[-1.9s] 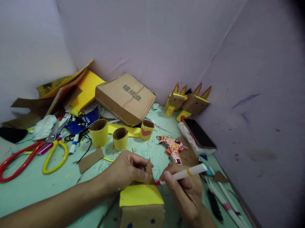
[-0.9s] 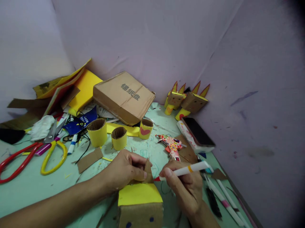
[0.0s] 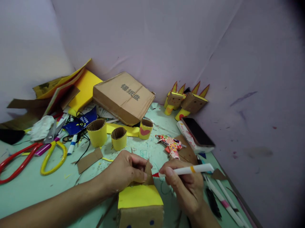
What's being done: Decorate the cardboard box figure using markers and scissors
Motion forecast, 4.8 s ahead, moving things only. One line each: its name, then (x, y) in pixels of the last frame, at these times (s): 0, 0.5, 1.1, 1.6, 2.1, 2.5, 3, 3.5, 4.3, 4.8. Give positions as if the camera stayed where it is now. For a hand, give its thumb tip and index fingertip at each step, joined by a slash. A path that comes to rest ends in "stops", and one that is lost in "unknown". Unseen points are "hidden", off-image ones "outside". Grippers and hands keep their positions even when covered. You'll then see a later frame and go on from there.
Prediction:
cardboard box head with yellow top and pointed ears: (141, 206) (140, 208) (140, 209) (140, 203) (140, 201) (139, 200) (139, 201) stops
white marker with red tip and orange band: (185, 170) (180, 170) (187, 173) (188, 172) (196, 176) (186, 175) (187, 176) (187, 176) (191, 176) (189, 174)
right hand: (166, 168)/(161, 180) (164, 170)/(160, 186) (167, 168)/(161, 177) (169, 169)/(164, 182) (174, 170)/(167, 175) (168, 172)/(163, 182) (166, 171)/(161, 167) (166, 168)/(160, 168) (171, 169)/(163, 176) (170, 169)/(162, 176)

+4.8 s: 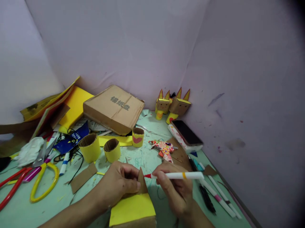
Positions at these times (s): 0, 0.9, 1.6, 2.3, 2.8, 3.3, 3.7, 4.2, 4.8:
white marker with red tip and orange band: (176, 175) (168, 175) (170, 175) (175, 176) (173, 175) (172, 176) (172, 177) (172, 177) (177, 178)
right hand: (159, 173)/(153, 181) (156, 176)/(155, 191) (156, 176)/(154, 187) (159, 175)/(155, 186) (158, 175)/(154, 187) (158, 175)/(152, 186) (157, 176)/(151, 187) (157, 176)/(153, 187) (160, 176)/(156, 181)

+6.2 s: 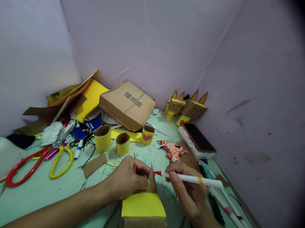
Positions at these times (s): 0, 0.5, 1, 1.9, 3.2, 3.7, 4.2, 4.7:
cardboard box head with yellow top and pointed ears: (143, 212) (144, 211) (144, 211) (144, 211) (142, 203) (140, 206) (147, 193) (144, 202)
white marker with red tip and orange band: (190, 179) (190, 177) (190, 179) (193, 178) (176, 196) (167, 197) (171, 196) (214, 172)
right hand: (171, 173)/(166, 178) (171, 170)/(166, 174) (171, 171)/(166, 177) (173, 169)/(169, 177) (159, 210)/(167, 188) outside/(156, 189) (152, 208)/(164, 181) (226, 165)/(182, 153)

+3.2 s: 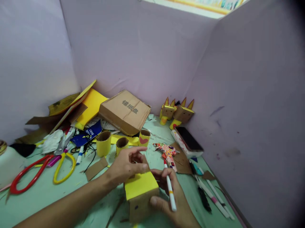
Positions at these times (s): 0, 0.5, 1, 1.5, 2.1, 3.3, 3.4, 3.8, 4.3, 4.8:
cardboard box head with yellow top and pointed ears: (142, 195) (141, 196) (146, 187) (144, 193) (144, 192) (148, 196) stops
white marker with red tip and orange band: (170, 187) (162, 187) (166, 188) (195, 163) (188, 161) (183, 170) (182, 170) (178, 171) (180, 168) (177, 170)
right hand: (156, 198)/(162, 182) (151, 222)/(153, 183) (150, 199)/(160, 178) (202, 157)/(173, 151) (179, 156)/(170, 159) (169, 160)/(162, 166) (167, 160)/(162, 165) (164, 164)/(160, 170) (165, 162)/(161, 166) (162, 166)/(158, 173)

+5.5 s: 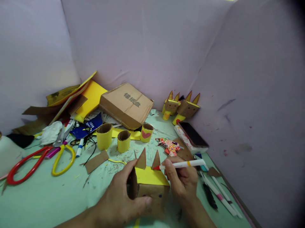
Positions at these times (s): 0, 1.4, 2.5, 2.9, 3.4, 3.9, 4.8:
cardboard box head with yellow top and pointed ears: (151, 191) (151, 192) (151, 193) (149, 190) (149, 205) (146, 197) (154, 201)
white marker with red tip and orange band: (180, 165) (187, 161) (190, 163) (182, 156) (171, 166) (179, 162) (192, 172)
left hand: (147, 198)/(142, 160) (147, 201)/(144, 160) (147, 204)/(145, 163) (152, 196)/(147, 160) (145, 176)/(143, 166) (151, 173)/(149, 172) (157, 178)/(164, 178)
right hand: (166, 161)/(162, 168) (171, 156)/(166, 161) (175, 156)/(168, 161) (173, 148)/(167, 146) (154, 161)/(158, 157) (165, 151)/(162, 147) (174, 167)/(167, 172)

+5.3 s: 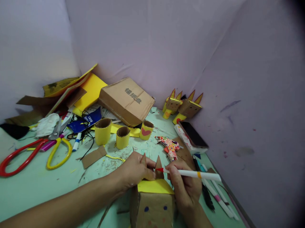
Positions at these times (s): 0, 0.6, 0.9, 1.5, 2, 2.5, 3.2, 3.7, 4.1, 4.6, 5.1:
white marker with red tip and orange band: (189, 174) (189, 170) (188, 169) (195, 169) (192, 167) (193, 169) (183, 166) (184, 166) (184, 167) (183, 167) (181, 168)
left hand: (157, 178)/(165, 180) (155, 176)/(158, 181) (155, 176)/(159, 178) (157, 176)/(163, 176) (158, 179)/(166, 176) (155, 176)/(164, 174) (153, 175)/(157, 173) (155, 170)/(161, 171) (155, 170)/(161, 172) (155, 169)/(159, 173) (154, 169)/(156, 173)
right hand: (173, 167)/(166, 174) (171, 163)/(165, 169) (170, 163)/(165, 164) (175, 159)/(170, 160) (173, 159)/(167, 163) (175, 162)/(169, 166) (167, 164)/(162, 172) (168, 164)/(162, 173) (167, 164)/(161, 172) (167, 165)/(162, 172) (166, 167)/(161, 174)

